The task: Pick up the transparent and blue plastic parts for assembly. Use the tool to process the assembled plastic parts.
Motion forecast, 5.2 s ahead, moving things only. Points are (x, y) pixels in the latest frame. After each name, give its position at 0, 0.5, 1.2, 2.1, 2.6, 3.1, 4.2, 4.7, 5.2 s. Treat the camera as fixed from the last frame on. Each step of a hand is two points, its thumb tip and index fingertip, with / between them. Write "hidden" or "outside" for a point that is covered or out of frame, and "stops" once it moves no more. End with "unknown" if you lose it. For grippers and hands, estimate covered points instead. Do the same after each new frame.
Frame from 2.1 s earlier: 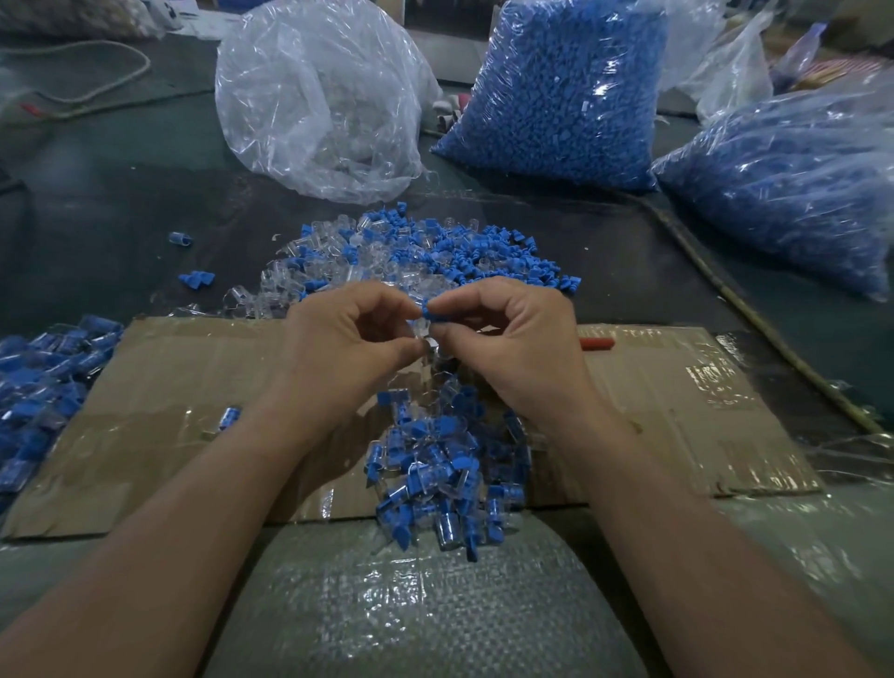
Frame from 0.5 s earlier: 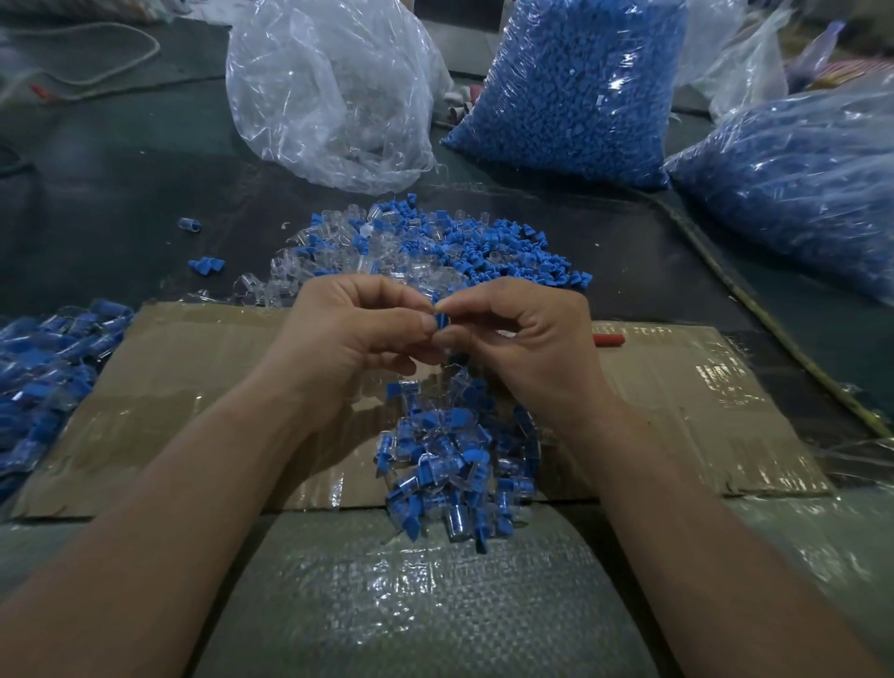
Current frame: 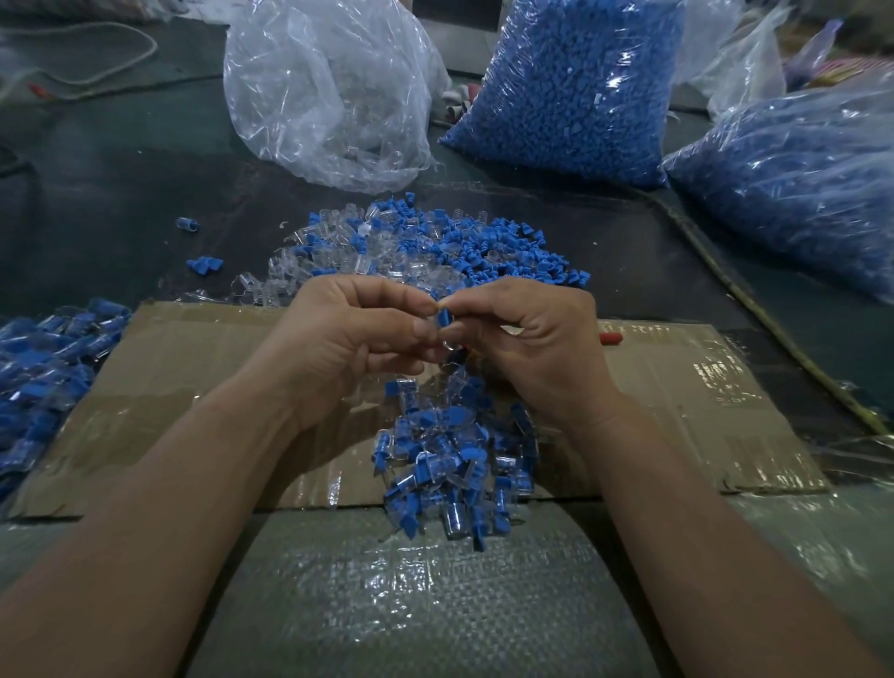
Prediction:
metal pliers with taped handles: (609, 338) (609, 338) (498, 359) (503, 279) (466, 299) (467, 307) (502, 324) (498, 352) (495, 349)
small blue and clear plastic part: (441, 317) (437, 324) (423, 306) (397, 277) (393, 267) (394, 270) (452, 323) hidden hidden
left hand: (433, 343)/(442, 322) (438, 337)/(439, 330) (419, 317)/(419, 313) (394, 288)/(392, 278) (393, 277)/(388, 266) (401, 278)/(395, 271) (431, 329)/(446, 323) (467, 376)/(470, 370) (321, 296)/(311, 242)
right hand: (443, 318)/(438, 290) (436, 331)/(431, 304) (519, 405)/(505, 316) (528, 323)/(512, 289) (478, 345)/(472, 303) (474, 350)/(464, 308) (497, 359)/(502, 306) (495, 395)/(495, 305) (491, 343)/(499, 314)

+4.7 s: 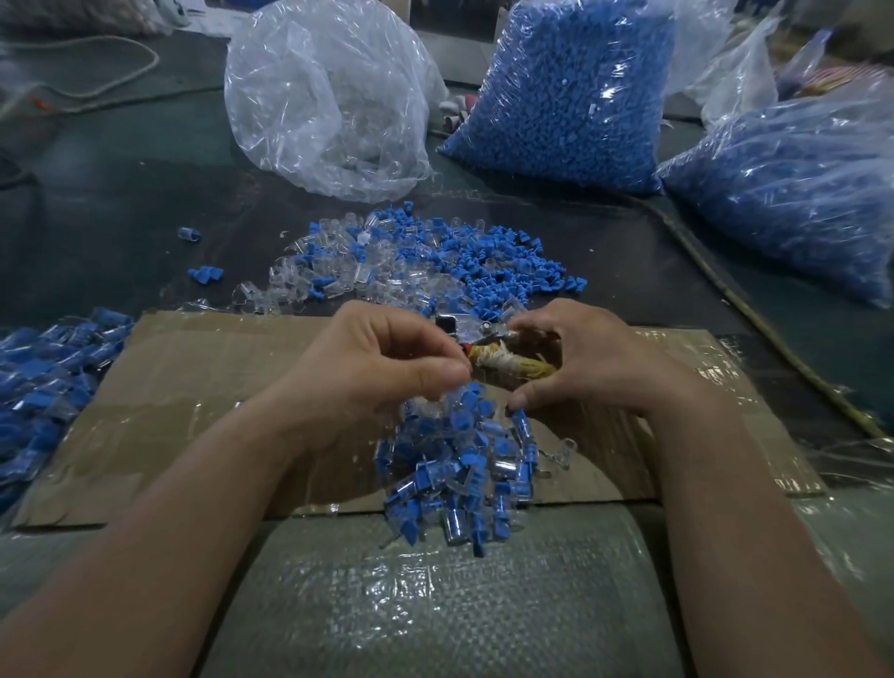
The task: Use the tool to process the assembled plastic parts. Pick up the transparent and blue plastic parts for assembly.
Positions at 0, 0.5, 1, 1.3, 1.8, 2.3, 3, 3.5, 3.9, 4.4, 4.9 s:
small blue and clear plastic part: hidden hidden hidden hidden (338, 315) (346, 308) (413, 316) (418, 305) (431, 302) (426, 314) (424, 314)
left hand: (467, 382)/(470, 377) (322, 304)/(312, 250) (323, 305)/(337, 292) (344, 313)/(360, 295) (342, 314)/(342, 282) (348, 309)/(343, 280) (411, 331)/(408, 307) (402, 310)/(414, 294) (413, 310)/(427, 300) (418, 307)/(420, 303) (422, 304)/(419, 307)
right hand: (495, 401)/(494, 312) (491, 350)/(498, 321) (549, 291)/(547, 295) (563, 284)/(560, 292) (556, 290)/(553, 299) (544, 291)/(540, 298) (481, 301)/(471, 294) (458, 292)/(463, 281) (436, 305)/(441, 297) (426, 320)/(439, 322) (421, 329)/(409, 295)

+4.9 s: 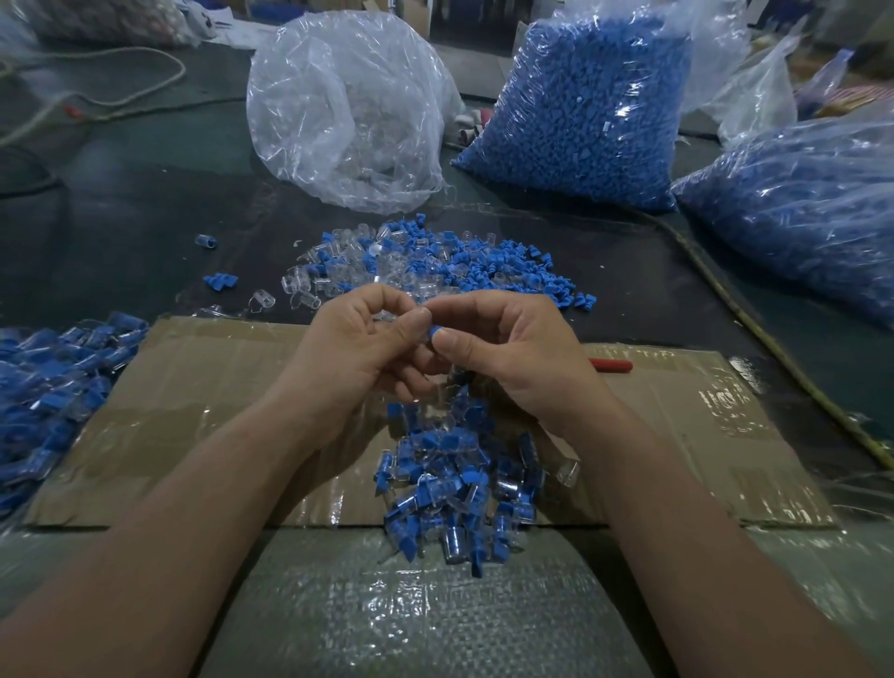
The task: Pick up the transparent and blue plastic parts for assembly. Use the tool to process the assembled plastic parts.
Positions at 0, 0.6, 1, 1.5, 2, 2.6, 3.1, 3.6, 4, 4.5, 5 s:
metal pliers with taped handles: (609, 365) (609, 365) (609, 365) (609, 365) (609, 365) (506, 376) (503, 348) (511, 303) (479, 318) (472, 325) (465, 326)
small blue and clear plastic part: (432, 330) (431, 334) (434, 338) (435, 337) (432, 332) (429, 330) (425, 325) (403, 300) stops
left hand: (430, 320)/(426, 322) (432, 348)/(432, 336) (432, 354)/(436, 345) (435, 351)/(435, 345) (429, 345)/(425, 335) (426, 342)/(420, 333) (418, 336)/(415, 325) (399, 315)/(400, 305) (404, 306)/(405, 297) stops
right hand: (428, 344)/(417, 311) (424, 359)/(422, 329) (426, 354)/(422, 329) (427, 355)/(426, 328) (472, 338)/(479, 306) (530, 425)/(516, 347) (527, 366)/(520, 359) (529, 343)/(526, 310) (492, 351)/(494, 323) (484, 359)/(490, 335) (482, 363)/(490, 351)

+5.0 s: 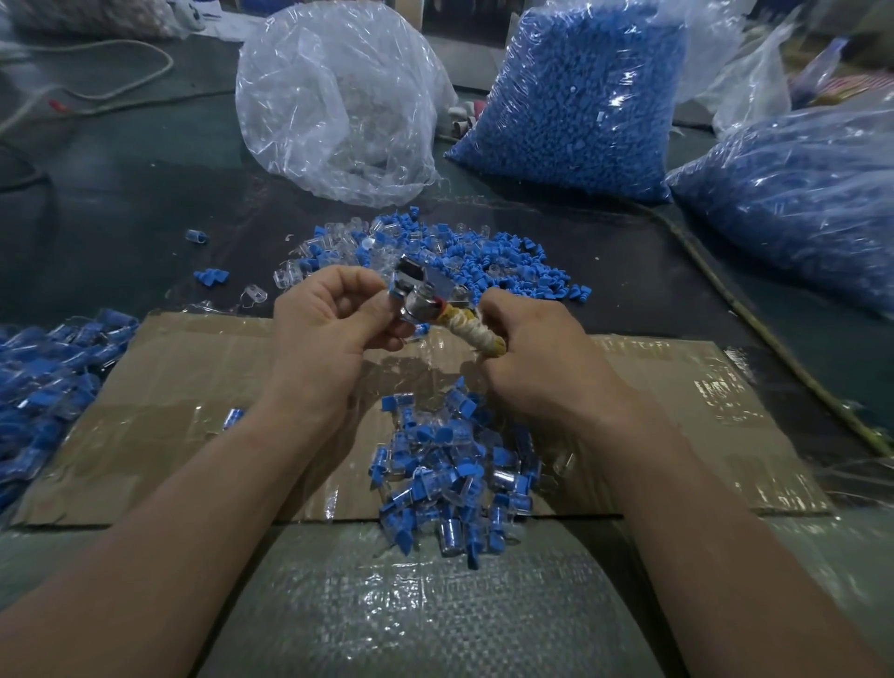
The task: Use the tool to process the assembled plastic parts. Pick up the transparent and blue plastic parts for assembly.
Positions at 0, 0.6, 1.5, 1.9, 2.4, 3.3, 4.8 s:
metal pliers with taped handles: (458, 319) (502, 315) (503, 371) stops
small blue and clear plastic part: hidden hidden hidden hidden (369, 304) (406, 313) (428, 306)
left hand: (399, 297)/(397, 294) (392, 302)/(399, 290) (347, 298)/(350, 280) (361, 316)/(350, 285) (374, 298)/(366, 301) (394, 328)/(411, 299) (407, 302)/(421, 293)
right hand: (476, 356)/(483, 343) (494, 357)/(509, 311) (505, 407)/(494, 343) (499, 355)/(509, 337) (541, 300)/(532, 292) (494, 320)/(484, 311) (440, 303)/(448, 304)

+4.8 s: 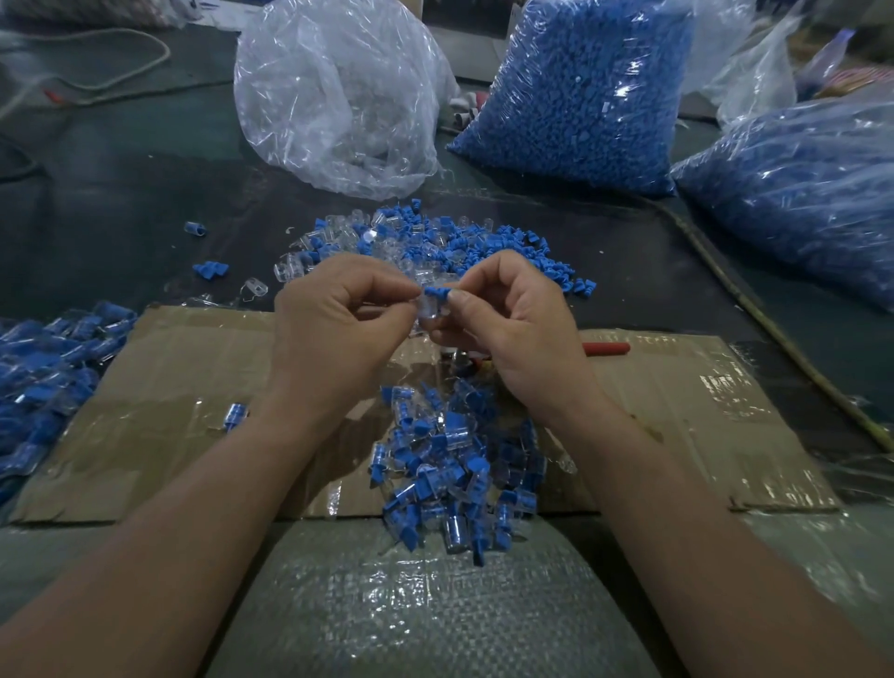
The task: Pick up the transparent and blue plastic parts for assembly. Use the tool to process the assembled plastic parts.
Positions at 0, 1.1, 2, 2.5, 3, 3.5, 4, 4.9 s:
small blue and clear plastic part: (432, 299) (441, 309) (447, 317) (428, 304) (443, 315) (443, 321) (438, 327) (422, 306)
left hand: (410, 295)/(425, 285) (434, 312)/(438, 301) (448, 327)/(453, 307) (427, 311)/(431, 304) (436, 328)/(436, 318) (441, 336)/(440, 326) (435, 341)/(430, 331) (420, 320)/(414, 311)
right hand: (444, 296)/(453, 297) (447, 313)/(464, 320) (440, 317)/(462, 322) (429, 312)/(422, 269) (438, 331)/(434, 275) (434, 331)/(432, 281) (428, 340)/(425, 291) (534, 388)/(514, 322)

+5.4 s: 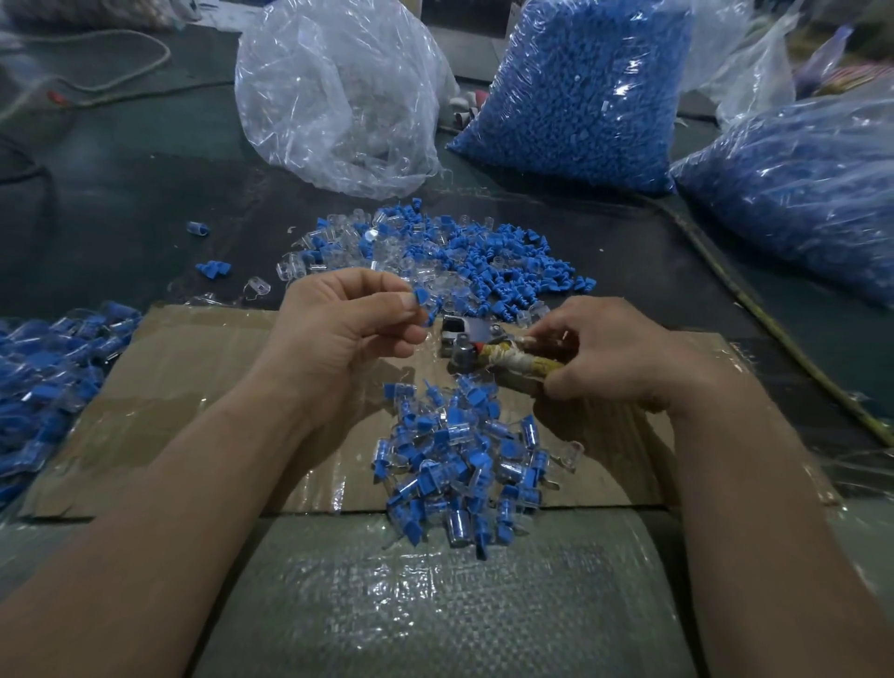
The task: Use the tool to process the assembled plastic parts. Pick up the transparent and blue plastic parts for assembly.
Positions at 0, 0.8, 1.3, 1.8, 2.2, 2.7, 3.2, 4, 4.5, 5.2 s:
metal pliers with taped handles: (508, 356) (487, 288) (473, 299) (474, 307) (469, 308) (466, 309) (510, 327) (504, 366) stops
small blue and clear plastic part: (419, 296) (402, 274) (404, 270) (405, 274) (399, 275) (398, 276) (456, 347) hidden hidden hidden
small clear plastic housing: hidden hidden hidden hidden hidden hidden hidden hidden (371, 304) (400, 286)
left hand: (419, 309)/(413, 301) (400, 285)/(400, 280) (402, 281)/(400, 275) (405, 283)/(403, 277) (400, 282)/(395, 279) (397, 280)/(395, 281) (448, 350)/(454, 333) (330, 289)/(340, 250) (376, 301)/(370, 268) (403, 297)/(405, 294)
right hand: (529, 381)/(517, 345) (478, 315)/(492, 298) (468, 325)/(481, 311) (466, 331)/(496, 334) (463, 333)/(490, 335) (457, 332)/(480, 329) (494, 367)/(519, 326) (505, 405)/(501, 341) (523, 308)/(532, 312) (505, 293)/(508, 283)

